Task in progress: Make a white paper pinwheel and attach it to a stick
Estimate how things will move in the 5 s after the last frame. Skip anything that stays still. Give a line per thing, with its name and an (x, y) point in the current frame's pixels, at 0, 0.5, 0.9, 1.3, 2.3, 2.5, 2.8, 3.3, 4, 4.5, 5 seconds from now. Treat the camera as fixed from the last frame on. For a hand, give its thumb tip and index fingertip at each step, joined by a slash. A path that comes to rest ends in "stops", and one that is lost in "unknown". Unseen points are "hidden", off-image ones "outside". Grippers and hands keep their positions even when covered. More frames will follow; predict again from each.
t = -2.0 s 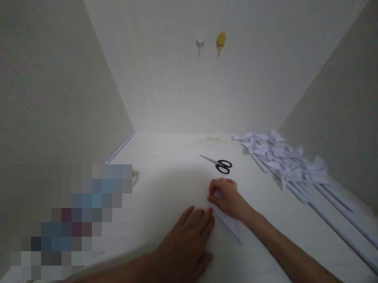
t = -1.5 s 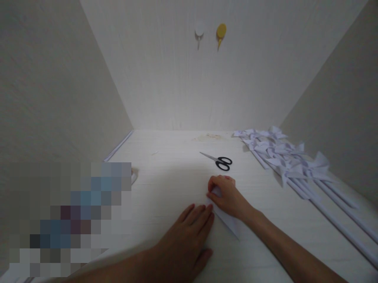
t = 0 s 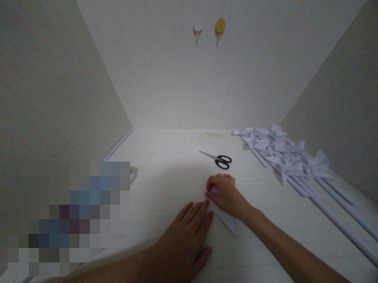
white paper sheet: (226, 215) (225, 214) (221, 209) (222, 209) (224, 211) (223, 205) (221, 204) (193, 171) (193, 166) (189, 166) (195, 166)
right hand: (208, 193)/(208, 191) (208, 193)/(208, 191) (211, 186)/(207, 185) (227, 216)/(209, 204) (234, 224)/(219, 197) (252, 277)/(228, 229) outside/(236, 263) (203, 190)/(198, 174) (208, 188)/(201, 172) stops

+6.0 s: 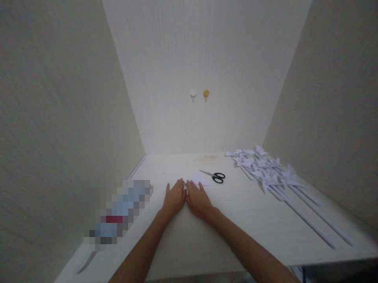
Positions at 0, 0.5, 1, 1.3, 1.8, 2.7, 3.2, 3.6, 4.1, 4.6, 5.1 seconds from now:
white paper sheet: (195, 179) (193, 179) (196, 181) (199, 187) (199, 190) (199, 187) (199, 188) (200, 189) (201, 191) stops
left hand: (185, 190)/(186, 182) (186, 189)/(186, 182) (185, 190)/(185, 182) (187, 191)/(189, 187) (188, 193)/(190, 188) (190, 193)/(190, 181) (191, 195)/(191, 178) (194, 202)/(195, 195) (197, 197)/(198, 191) (201, 207)/(203, 194) (202, 212)/(204, 198)
right hand: (190, 194)/(186, 183) (194, 192)/(191, 182) (213, 197)/(209, 187) (212, 198)/(209, 187) (212, 198)/(207, 189) (213, 197)/(207, 189) (212, 201)/(202, 199) (213, 198)/(205, 198) (216, 199)/(209, 202) (214, 192)/(211, 180) (206, 201)/(201, 184)

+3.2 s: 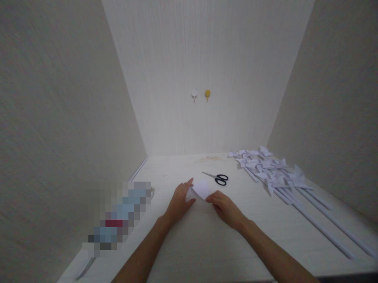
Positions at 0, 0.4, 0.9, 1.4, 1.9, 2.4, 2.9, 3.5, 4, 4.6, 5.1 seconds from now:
white paper sheet: (201, 190) (202, 192) (203, 194) (203, 194) (204, 197) (209, 196) (210, 198) (208, 201) stops
left hand: (193, 198)/(193, 180) (196, 205)/(197, 198) (199, 200)/(200, 193) (203, 211)/(205, 197) (205, 216)/(207, 201) (208, 222)/(209, 204) (212, 224)/(213, 206) (213, 227)/(214, 208) (206, 228)/(211, 206) (204, 227)/(207, 204) unknown
right hand: (214, 204)/(204, 202) (216, 201)/(207, 201) (219, 202)/(212, 205) (216, 195)/(213, 183) (208, 204)/(203, 187) (216, 210)/(207, 191) (215, 209)/(207, 189) (214, 214)/(204, 193) (214, 216)/(204, 195) (213, 216)/(204, 199) (211, 216)/(203, 197)

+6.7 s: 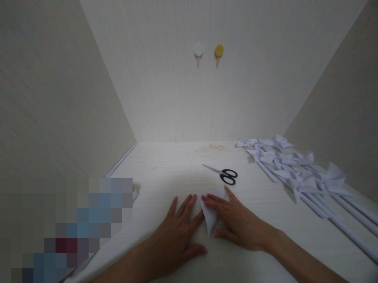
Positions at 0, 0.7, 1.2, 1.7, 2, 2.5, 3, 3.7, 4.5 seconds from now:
white paper sheet: (210, 214) (210, 214) (210, 214) (210, 214) (209, 213) (212, 209) (212, 209) (201, 194) (199, 189)
right hand: (215, 238)/(203, 202) (215, 237)/(203, 202) (215, 237)/(202, 200) (215, 236)/(203, 198) (221, 245)/(207, 205) (230, 216)/(220, 191) outside/(203, 250) (210, 229)/(207, 201) (212, 222)/(209, 198)

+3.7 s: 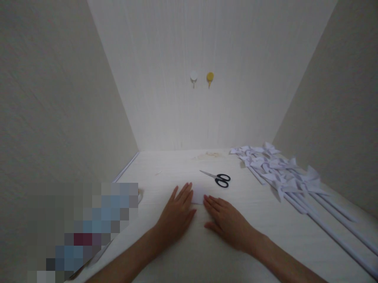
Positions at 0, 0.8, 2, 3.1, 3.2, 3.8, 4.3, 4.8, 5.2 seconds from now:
white paper sheet: (198, 195) (196, 191) (205, 196) (201, 203) (202, 202) (206, 201) (208, 196) (199, 195) (195, 195)
left hand: (195, 211)/(196, 195) (191, 208)/(187, 193) (203, 227)/(207, 211) (201, 218)/(202, 198) (199, 216)/(200, 195) (200, 231)/(205, 204) (194, 205)/(187, 182) (195, 196)/(195, 202) (196, 197)/(202, 197)
right hand: (207, 225)/(203, 201) (208, 219)/(205, 199) (213, 207)/(211, 191) (207, 240)/(196, 211) (206, 244)/(195, 216) (214, 210)/(207, 201) (220, 197)/(213, 197) (207, 210)/(210, 202) (208, 210)/(212, 209)

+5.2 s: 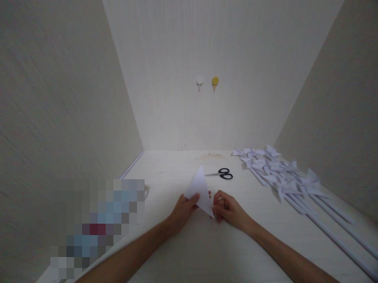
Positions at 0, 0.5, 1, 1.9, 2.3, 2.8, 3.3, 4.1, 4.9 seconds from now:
white paper sheet: (200, 192) (193, 188) (182, 180) (182, 177) (185, 179) stops
black-handled scissors: (220, 174) (220, 174) (222, 180) (217, 200) (216, 205) stops
left hand: (201, 194)/(206, 195) (196, 191)/(200, 194) (189, 187)/(189, 192) (188, 186)/(188, 192) (190, 188)/(190, 194) stops
right hand: (211, 206)/(215, 206) (227, 175)/(222, 172) (226, 182)/(227, 181) (218, 205)/(224, 209) (217, 211)/(227, 212) stops

